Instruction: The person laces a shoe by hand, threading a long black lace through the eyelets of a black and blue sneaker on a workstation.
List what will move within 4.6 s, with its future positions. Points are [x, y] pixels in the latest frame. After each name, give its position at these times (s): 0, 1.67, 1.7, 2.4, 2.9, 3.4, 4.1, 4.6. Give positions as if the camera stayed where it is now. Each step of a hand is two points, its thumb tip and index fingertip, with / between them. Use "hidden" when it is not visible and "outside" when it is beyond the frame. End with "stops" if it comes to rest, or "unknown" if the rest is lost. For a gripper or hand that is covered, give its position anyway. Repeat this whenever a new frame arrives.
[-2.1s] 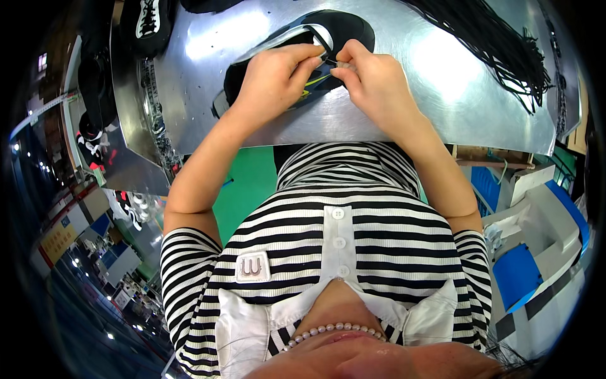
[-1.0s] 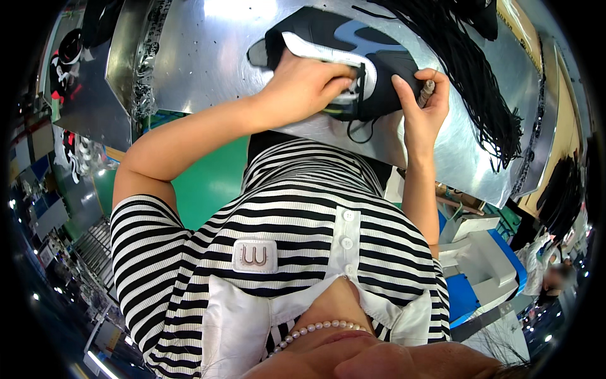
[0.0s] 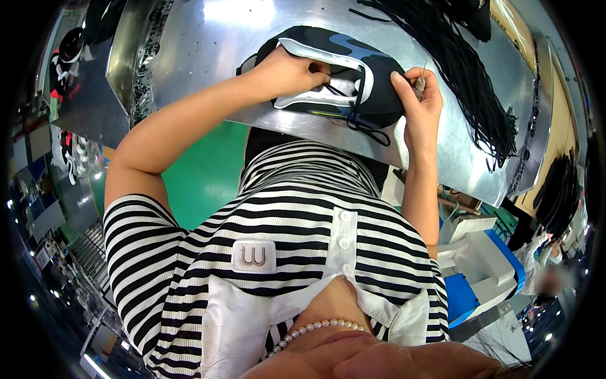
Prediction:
black and blue sneaker upper: [327, 78] [354, 47] [365, 64] [334, 71] [341, 57] [337, 63] [343, 79] [351, 70]
long black shoelace: [354, 114] [390, 117] [378, 97] [368, 84] [371, 97] [369, 91] [375, 87] [378, 78]
small lacing awl: [419, 86] [421, 84] [422, 82] [394, 68] [386, 78] [382, 77] [379, 48] [396, 76]
left hand: [323, 79]/[323, 75] [353, 75]/[358, 74] [366, 70]/[371, 69] [363, 38]/[351, 70] [361, 62]/[351, 70] [357, 90]/[356, 81] [343, 87]/[352, 86] [344, 91]/[347, 80]
right hand: [393, 76]/[404, 75] [406, 72]/[422, 71] [407, 71]/[425, 70] [373, 59]/[380, 51] [371, 73]/[384, 63] [373, 73]/[380, 70] [376, 49]/[379, 45] [402, 65]/[402, 54]

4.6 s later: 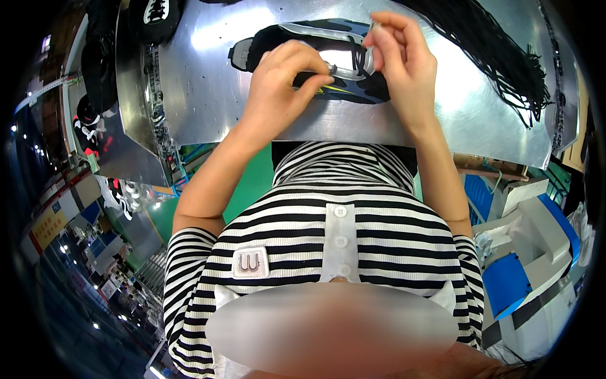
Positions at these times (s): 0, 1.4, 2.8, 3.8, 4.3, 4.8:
black and blue sneaker upper: [322, 61] [331, 68] [319, 82] [321, 79] [327, 61] [330, 58]
long black shoelace: [356, 59] [346, 77] [358, 96] [360, 106] [368, 68] [364, 64]
small lacing awl: [372, 49] [381, 80] [376, 66] [354, 74] [386, 60] [376, 53]
left hand: [326, 84]/[323, 72] [335, 91]/[333, 86] [335, 85]/[321, 55] [332, 88]/[332, 58] [326, 62]/[320, 28] [275, 46]/[278, 24]
right hand: [373, 34]/[370, 22] [361, 81]/[367, 70] [363, 64]/[360, 53] [349, 79]/[351, 64] [385, 58]/[382, 53] [371, 53]/[376, 48]

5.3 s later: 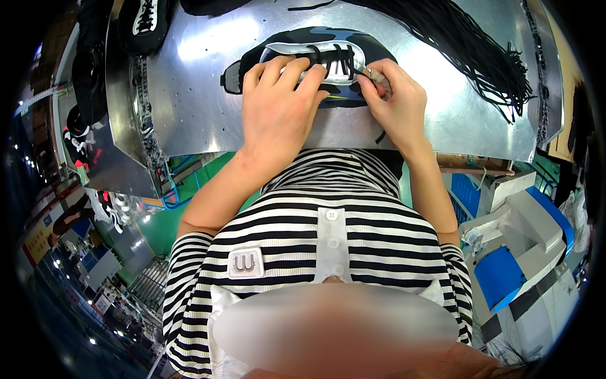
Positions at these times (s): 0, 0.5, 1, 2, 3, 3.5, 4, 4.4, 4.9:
black and blue sneaker upper: [317, 66] [311, 40] [311, 61] [314, 62] [305, 63] [317, 78] [302, 71] [297, 76] [299, 77]
long black shoelace: [345, 64] [336, 44] [334, 59] [342, 53] [328, 86] [346, 63] [330, 66] [327, 75] [328, 83]
small lacing awl: [377, 80] [384, 88] [363, 105] [370, 83] [332, 68] [346, 56] [361, 44] [343, 44] [337, 69]
left hand: [322, 91]/[323, 62] [320, 60]/[310, 46] [320, 71]/[313, 58] [331, 76]/[315, 68] [321, 88]/[318, 82] [322, 95]/[319, 87] [310, 59]/[302, 40] [317, 66]/[305, 55] [310, 76]/[306, 62]
right hand: [358, 81]/[368, 76] [359, 81]/[358, 71] [338, 111]/[337, 106] [356, 84]/[366, 75] [338, 76]/[332, 60] outside [333, 50]/[329, 46] [323, 51]/[324, 40] [336, 72]/[342, 67]

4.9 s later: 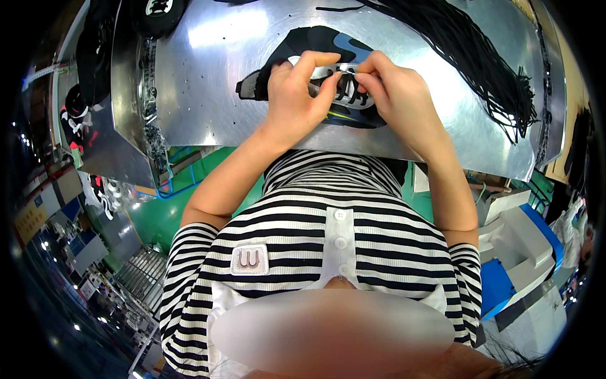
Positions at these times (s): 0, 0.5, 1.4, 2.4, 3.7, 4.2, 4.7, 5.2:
black and blue sneaker upper: [322, 78] [338, 84] [353, 75] [328, 85] [341, 94] [343, 92] [330, 99] [318, 97]
long black shoelace: [350, 87] [354, 82] [350, 71] [338, 70] [362, 88] [350, 85] [343, 78] [351, 84]
small lacing awl: [362, 74] [378, 72] [347, 138] [370, 81] [397, 73] [388, 88] [361, 97] [390, 68]
left hand: [332, 77]/[330, 63] [332, 74]/[332, 53] [332, 47]/[337, 42] [331, 96]/[326, 78] [338, 118]/[340, 99] [330, 98]/[325, 84] [335, 69]/[332, 69] [338, 70]/[335, 63]
right hand: [360, 77]/[366, 73] [380, 70]/[376, 63] [338, 124]/[331, 117] [341, 74]/[341, 77] [380, 71]/[381, 62] [366, 84]/[368, 71] [353, 102]/[353, 92] [364, 75]/[366, 68]

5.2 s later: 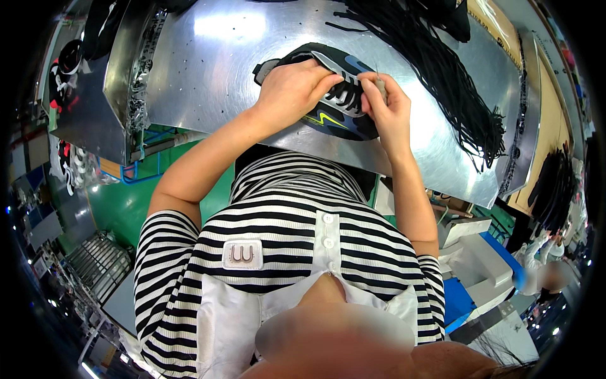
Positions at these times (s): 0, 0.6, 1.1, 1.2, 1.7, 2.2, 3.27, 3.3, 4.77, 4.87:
black and blue sneaker upper: [327, 93] [311, 84] [274, 76] [185, 50] outside outside outside outside hidden hidden
long black shoelace: [345, 95] [345, 92] [325, 86] [306, 62] outside outside hidden hidden hidden hidden
small lacing awl: [380, 89] [379, 86] [371, 82] [356, 78] [371, 40] [287, 74] [300, 47] [295, 50] [314, 69] [316, 68]
black and blue sneaker upper: hidden hidden outside outside outside outside [242, 68] [233, 63] [253, 58] [255, 57]
long black shoelace: hidden hidden hidden hidden [359, 38] [367, 67] [314, 119] [311, 124] stops
left hand: [334, 81]/[331, 75] [338, 77]/[330, 75] [270, 92]/[289, 82] [257, 71]/[269, 51] outside outside [232, 101]/[220, 88] [233, 95]/[219, 78] [285, 57]/[291, 58] [285, 59]/[291, 59]
right hand: [355, 90]/[358, 85] [364, 79]/[362, 79] [374, 61]/[360, 63] [354, 51]/[343, 55] [367, 43]/[369, 40] [266, 98]/[262, 91] [281, 48]/[276, 50] [277, 48]/[273, 51] [312, 70]/[308, 64] [312, 70]/[310, 65]

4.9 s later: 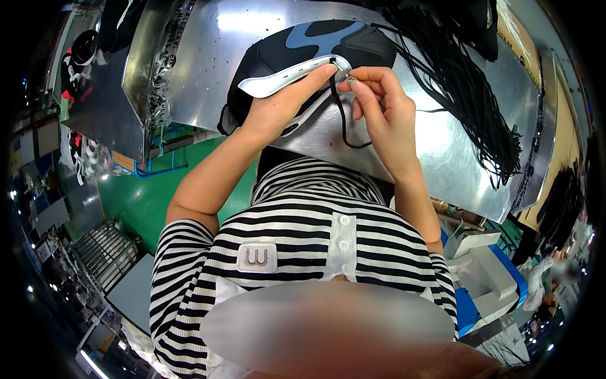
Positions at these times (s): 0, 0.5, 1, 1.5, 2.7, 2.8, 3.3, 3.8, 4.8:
small lacing awl: [358, 83] [372, 92] [410, 58] [371, 94] [410, 81] [411, 79] [382, 118] [377, 111] [420, 103]
black and blue sneaker upper: [303, 68] [308, 79] [312, 58] [376, 34] [361, 90] [365, 89] [372, 93] [377, 95] [338, 89]
long black shoelace: [345, 138] [347, 143] [346, 127] [343, 55] [384, 73] [384, 72] [380, 72] [377, 81] [364, 129]
left hand: [327, 70]/[330, 69] [327, 87]/[331, 86] [320, 89]/[319, 76] [311, 43]/[318, 28] [362, 94]/[351, 82] [366, 93]/[350, 86] [370, 92]/[358, 83] [359, 99]/[359, 92] [352, 105]/[343, 99]
right hand: [355, 84]/[352, 78] [370, 96]/[377, 81] [383, 59]/[395, 49] [342, 90]/[345, 76] [386, 72]/[388, 65] [387, 69]/[391, 61] [376, 116]/[381, 113] [374, 113]/[384, 109] [389, 95]/[413, 87]

